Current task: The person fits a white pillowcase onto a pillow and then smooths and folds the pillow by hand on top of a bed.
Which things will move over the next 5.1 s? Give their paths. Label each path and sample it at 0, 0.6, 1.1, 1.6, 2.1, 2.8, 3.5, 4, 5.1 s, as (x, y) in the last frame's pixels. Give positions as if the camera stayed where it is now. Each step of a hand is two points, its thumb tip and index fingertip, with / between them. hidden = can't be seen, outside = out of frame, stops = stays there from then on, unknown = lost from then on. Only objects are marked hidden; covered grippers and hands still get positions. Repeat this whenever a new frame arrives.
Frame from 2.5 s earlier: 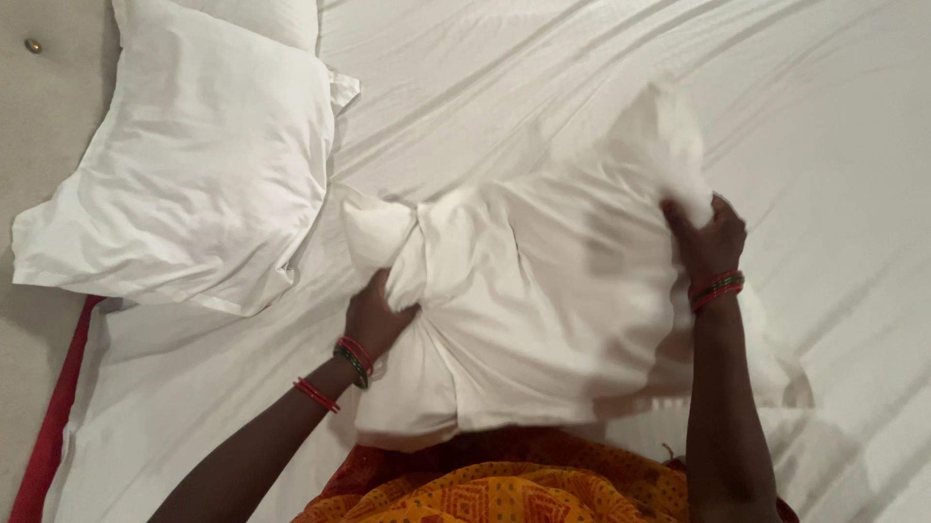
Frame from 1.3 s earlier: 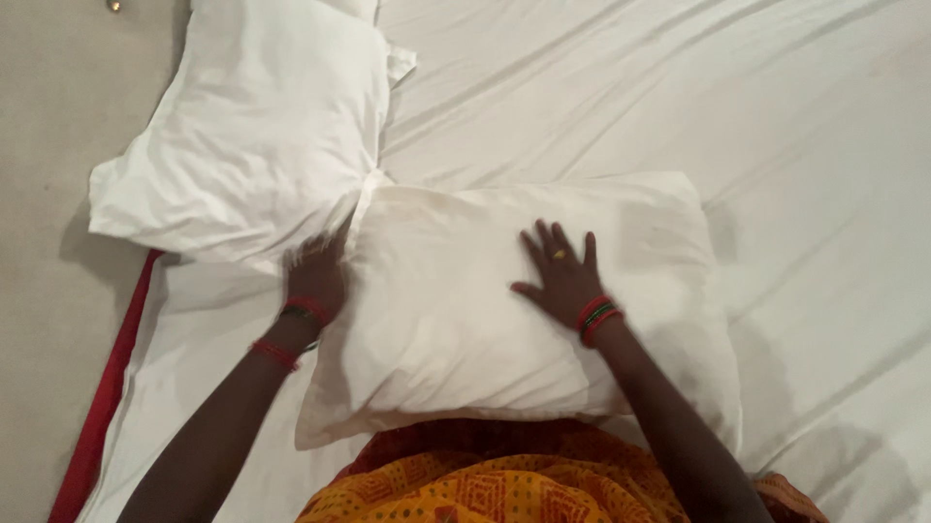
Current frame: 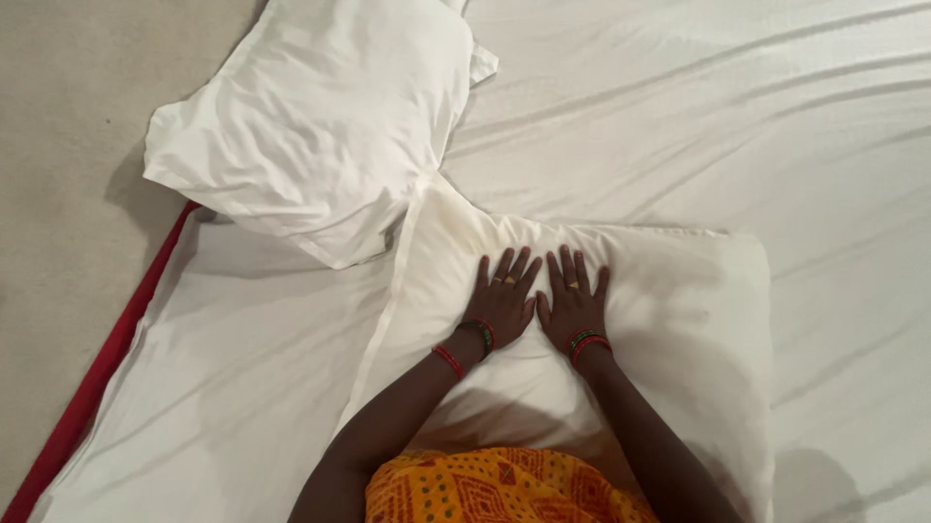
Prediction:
white pillow in pillowcase: (567, 356) (564, 353) (558, 364) (565, 382) (562, 371) (367, 380) outside outside (124, 475)
left hand: (535, 300)/(537, 257) (499, 284)/(487, 240) (453, 291)/(439, 252) (506, 360)/(496, 313) (424, 336)/(377, 297) (276, 435)/(239, 421) outside (158, 486)/(94, 468) (333, 461)/(297, 429)
right hand: (540, 294)/(552, 253) (532, 290)/(540, 252) (617, 300)/(639, 270) (562, 313)/(592, 276) (666, 306)/(688, 290) (528, 245)/(529, 243) (78, 345)/(42, 304) (125, 357)/(112, 305) (318, 420)/(293, 372)

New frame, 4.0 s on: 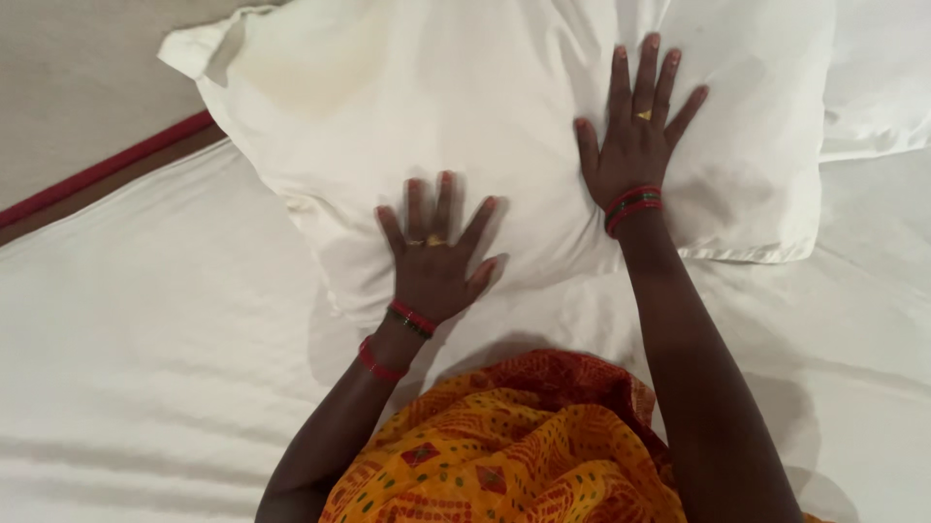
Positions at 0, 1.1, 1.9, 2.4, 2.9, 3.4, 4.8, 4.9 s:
white pillow in pillowcase: (502, 131) (488, 206) (582, 154) stops
left hand: (495, 253)/(488, 200) (623, 361)/(634, 313) outside outside outside outside outside outside
right hand: (578, 113)/(624, 48) (657, 323)/(689, 265) outside outside outside outside outside outside

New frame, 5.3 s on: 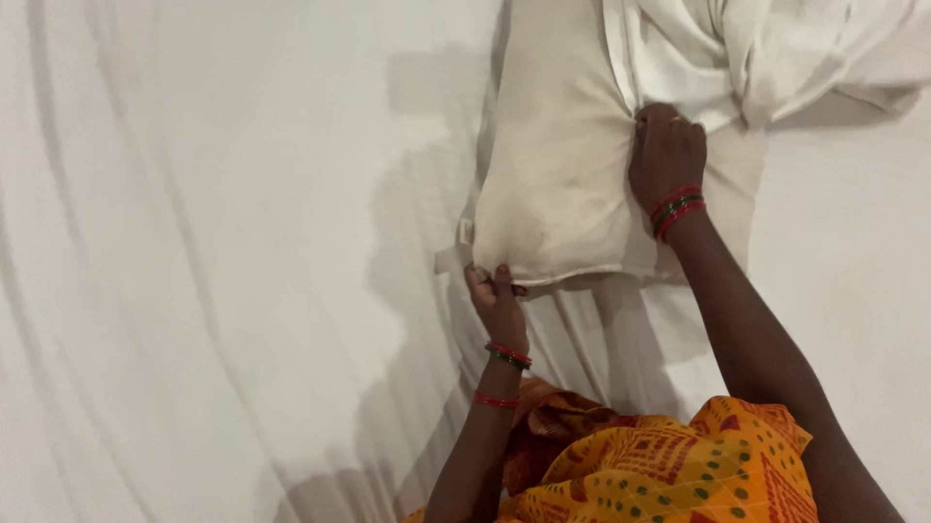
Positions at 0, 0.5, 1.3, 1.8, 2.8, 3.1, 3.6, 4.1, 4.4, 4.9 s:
bare beige pillow: (611, 123) (174, 377) outside outside outside outside outside outside outside outside
loose white pillowcase: (771, 58) (369, 300) outside (199, 348) (119, 449) outside outside outside (208, 271) (232, 290)
left hand: (500, 266)/(491, 260) outside outside outside outside outside outside outside outside outside/(136, 516)
right hand: (641, 125)/(641, 122) (271, 377)/(259, 366) outside outside outside outside outside (11, 431)/(20, 418) outside (134, 261)/(135, 227)

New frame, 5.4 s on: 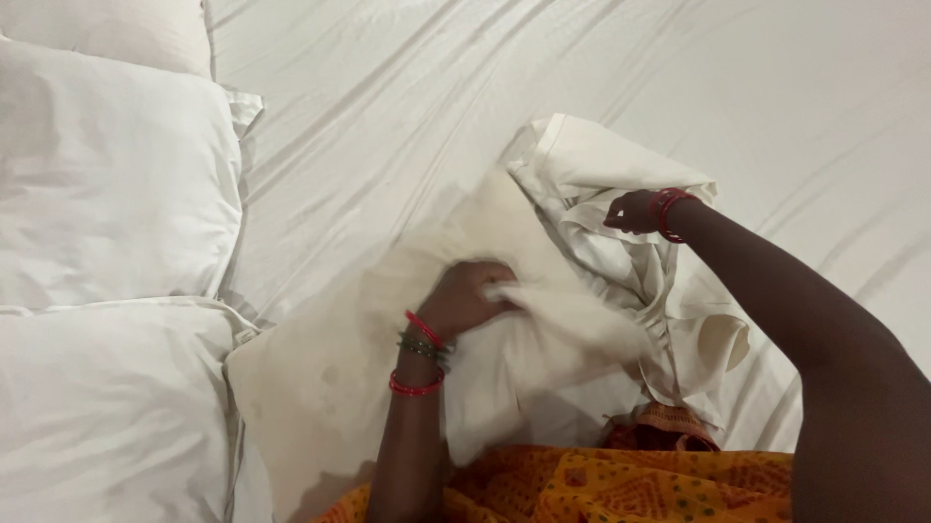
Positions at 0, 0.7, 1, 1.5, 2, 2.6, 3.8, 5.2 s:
bare beige pillow: (436, 349) (433, 387) (429, 386) (365, 347) (369, 409) stops
loose white pillowcase: (647, 254) (638, 241) (639, 242) (612, 265) (570, 267) (555, 237) (455, 291) (353, 257)
left hand: (522, 305)/(511, 278) (556, 284)/(527, 251) (538, 273)/(507, 256) (379, 226)/(352, 212) (505, 217)/(466, 190) (465, 214)/(452, 195) (319, 243)/(327, 195) (213, 310)/(204, 254)
right hand: (609, 224)/(617, 224) (615, 249)/(607, 209) (597, 234)/(601, 226) (546, 170)/(555, 171) (481, 165)/(486, 170) (513, 116)/(530, 99) (470, 245)/(495, 212) (495, 339)/(475, 320)

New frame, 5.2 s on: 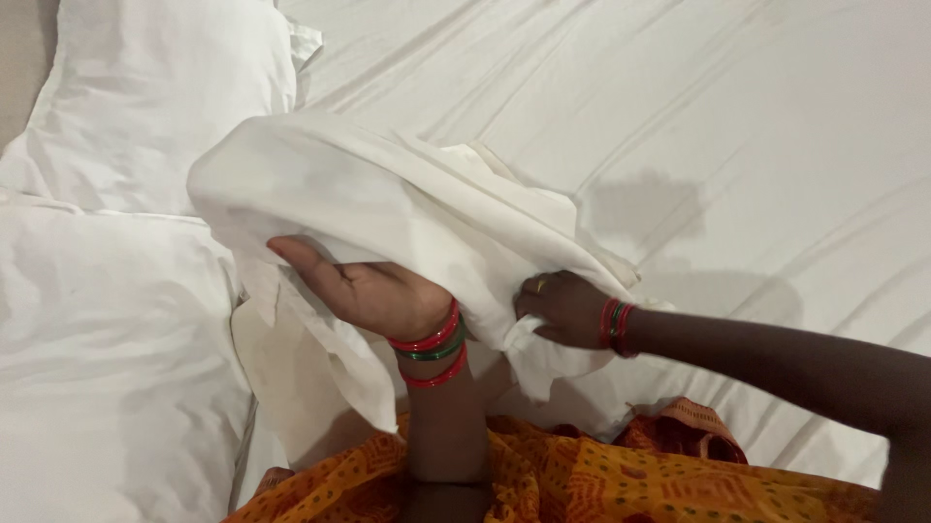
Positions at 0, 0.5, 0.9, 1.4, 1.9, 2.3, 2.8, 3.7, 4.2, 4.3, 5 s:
loose white pillowcase: (415, 225) (476, 207) (512, 199) (509, 218) (485, 233) (483, 222) (504, 151) (539, 233) (569, 262) (568, 258) (593, 213)
left hand: (281, 258)/(276, 197) (253, 206)/(244, 169) (379, 166)/(377, 201) (582, 200)/(549, 185) (433, 180)/(435, 166) (365, 208)/(378, 184) outside (532, 117)/(505, 91) (603, 113)/(593, 77) (588, 134)/(581, 93) (429, 176)/(419, 164)
right hand: (536, 332)/(518, 309) (697, 120)/(675, 124) (729, 81)/(726, 87) (703, 49)/(668, 62) (655, 154)/(625, 135) (645, 141)/(639, 129) (773, 2)/(757, 37) (665, 60)/(663, 63) (622, 90)/(618, 89) (652, 64)/(648, 81) outside/(869, 32)

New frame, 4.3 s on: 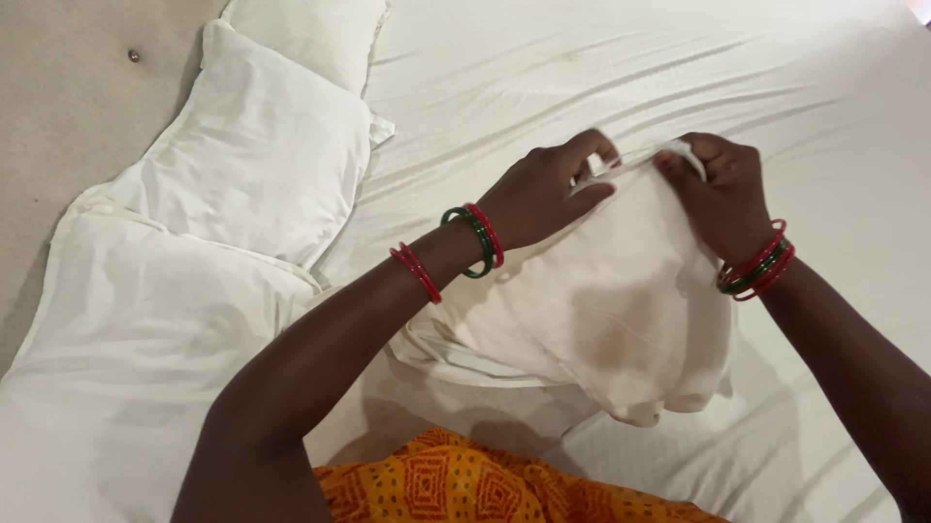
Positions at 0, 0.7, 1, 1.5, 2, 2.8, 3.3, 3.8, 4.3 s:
loose white pillowcase: (589, 291) (612, 274) (629, 275) (624, 272) (607, 287) (600, 286) (666, 251) (667, 257) (666, 264)
left hand: (611, 192)/(607, 166) (481, 229)/(473, 222) (458, 241)/(473, 226) (453, 211)/(448, 201) (491, 202)/(465, 181) (613, 164)/(625, 100) (500, 196)/(486, 183) (516, 268)/(489, 246) (493, 127)/(492, 120)
right hand: (659, 157)/(656, 170) (824, 111)/(826, 162) (866, 118)/(846, 156) (888, 131)/(859, 155) (813, 206)/(828, 220) (625, 169)/(611, 183) (824, 83)/(767, 61) (899, 73)/(849, 43) (854, 152)/(834, 163)

